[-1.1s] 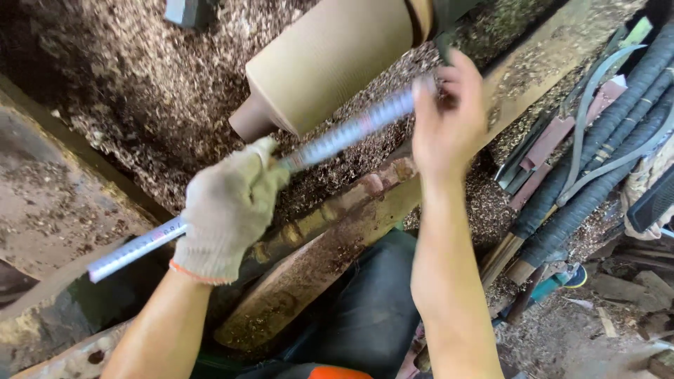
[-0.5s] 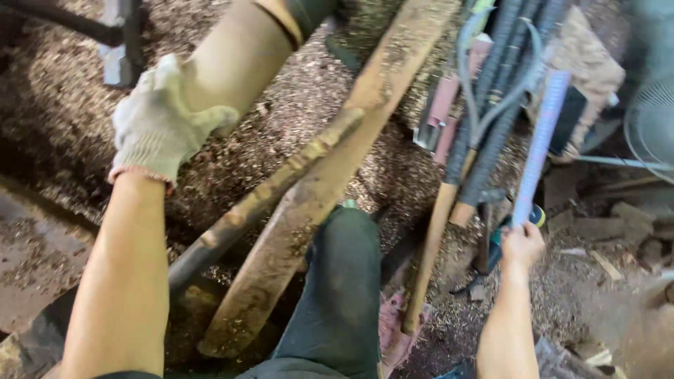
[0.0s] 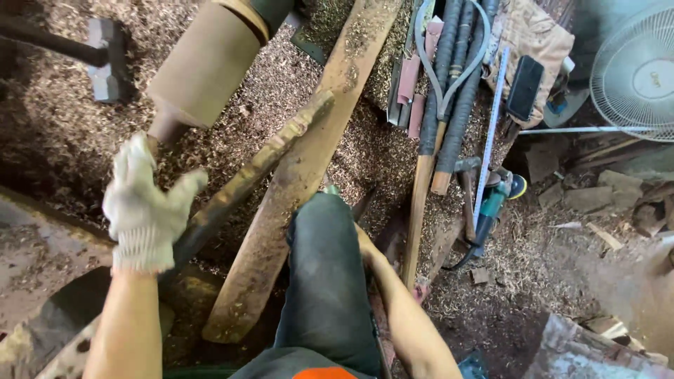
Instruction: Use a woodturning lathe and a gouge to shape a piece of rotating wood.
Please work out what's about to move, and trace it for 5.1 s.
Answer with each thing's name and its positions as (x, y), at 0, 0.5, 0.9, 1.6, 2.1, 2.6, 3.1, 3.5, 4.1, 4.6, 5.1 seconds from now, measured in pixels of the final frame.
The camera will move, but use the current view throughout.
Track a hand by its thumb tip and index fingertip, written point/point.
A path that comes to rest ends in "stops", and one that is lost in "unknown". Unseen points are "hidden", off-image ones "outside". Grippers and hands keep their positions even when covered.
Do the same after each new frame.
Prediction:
turning gouge with black wrapped handle: hidden (431, 285) (434, 317) (337, 250) (325, 242) (321, 242) (322, 242) (315, 235) (314, 242) (323, 231) (310, 240)
left hand: (199, 171)/(141, 140) (368, 309)/(370, 305) (426, 306)/(443, 280) (249, 196)/(261, 170) (270, 172)/(270, 165) (263, 188)/(264, 166) (261, 185)/(265, 165) (260, 154)/(262, 165) (262, 194)/(261, 172) (263, 197)/(259, 178) (264, 200)/(265, 178)
right hand: (340, 228)/(341, 222) (423, 345)/(432, 312) (423, 320)/(417, 300) (372, 307)/(361, 257) (340, 309)/(346, 234) (336, 311)/(339, 237) (341, 306)/(341, 233) (333, 305)/(332, 233) (333, 308)/(332, 240) (351, 295)/(339, 228) (323, 301)/(317, 227)

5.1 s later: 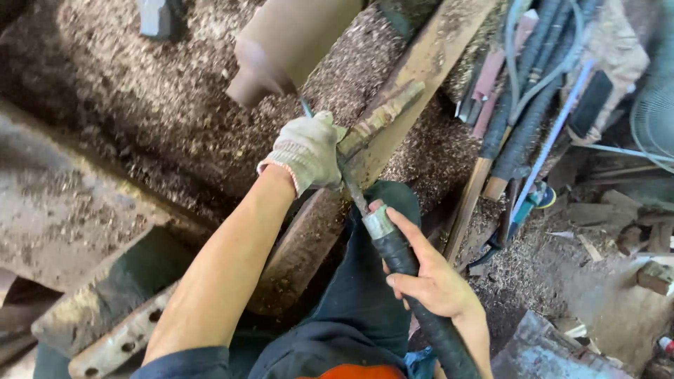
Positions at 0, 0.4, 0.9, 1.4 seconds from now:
right hand: (390, 287)/(388, 211) (393, 288)/(390, 212) (404, 283)/(393, 210) (401, 279)/(396, 210)

